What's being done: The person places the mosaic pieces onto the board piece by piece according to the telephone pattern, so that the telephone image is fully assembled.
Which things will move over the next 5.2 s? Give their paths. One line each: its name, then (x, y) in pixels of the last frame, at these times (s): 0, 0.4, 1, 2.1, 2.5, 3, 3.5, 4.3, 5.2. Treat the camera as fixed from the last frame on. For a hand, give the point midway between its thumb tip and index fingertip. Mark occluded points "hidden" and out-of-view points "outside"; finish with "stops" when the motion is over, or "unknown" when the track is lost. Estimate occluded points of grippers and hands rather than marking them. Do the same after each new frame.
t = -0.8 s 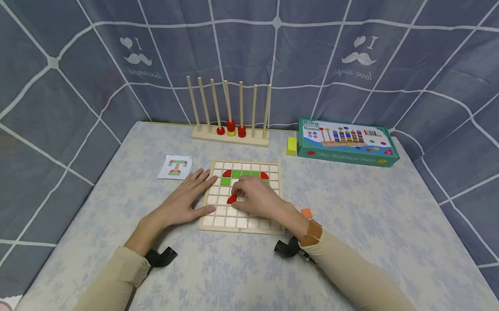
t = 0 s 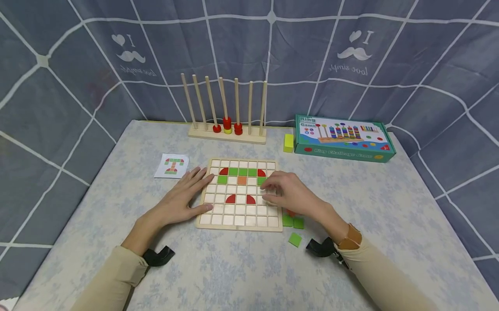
orange square tile: (303, 210) (303, 210) (304, 208) (290, 193) (259, 186) (241, 188) stops
right hand: (258, 195) (284, 199) (296, 208) (285, 196) (254, 188) (235, 190) (236, 192) (284, 202) (288, 210)

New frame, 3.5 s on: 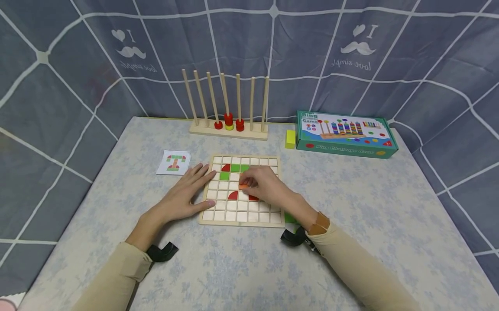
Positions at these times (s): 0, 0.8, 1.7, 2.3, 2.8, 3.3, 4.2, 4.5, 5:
orange square tile: (294, 208) (294, 208) (291, 206) (269, 194) (245, 194) stops
green square tile: (289, 218) (289, 218) (289, 218) (289, 218) (289, 218) (289, 218) (289, 218) (290, 218) (274, 207)
right hand: (238, 189) (286, 199) (290, 207) (267, 196) (243, 196) (245, 197) (288, 220) (288, 221) (273, 210)

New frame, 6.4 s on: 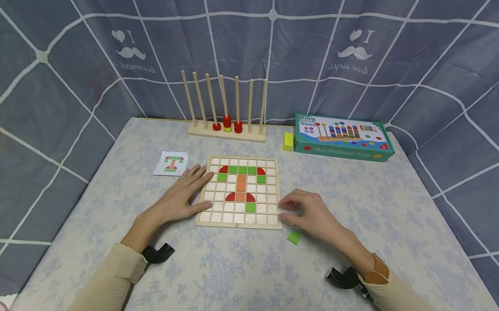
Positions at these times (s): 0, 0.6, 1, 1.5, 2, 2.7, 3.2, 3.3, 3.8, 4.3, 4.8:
green square tile: hidden (297, 220) (297, 219) (269, 203) (241, 206) stops
green square tile: (294, 237) (294, 237) (294, 237) (294, 237) (294, 237) (294, 237) (294, 237) (294, 237) (291, 232) (288, 226) (255, 207)
right hand: (276, 213) (293, 220) (292, 221) (263, 206) (236, 209) (260, 211) (280, 221) (284, 225) (288, 234) (286, 228) (252, 211)

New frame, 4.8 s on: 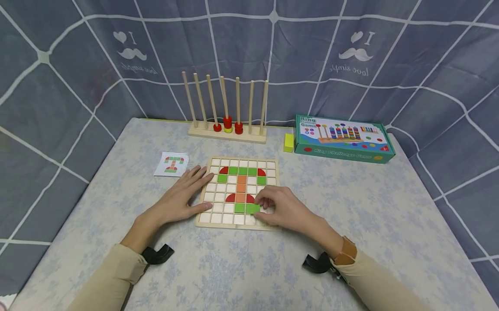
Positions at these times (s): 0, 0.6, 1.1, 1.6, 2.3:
green square tile: (255, 208) (229, 206) stops
right hand: (252, 212) (225, 209) (225, 201) (234, 193) (245, 190)

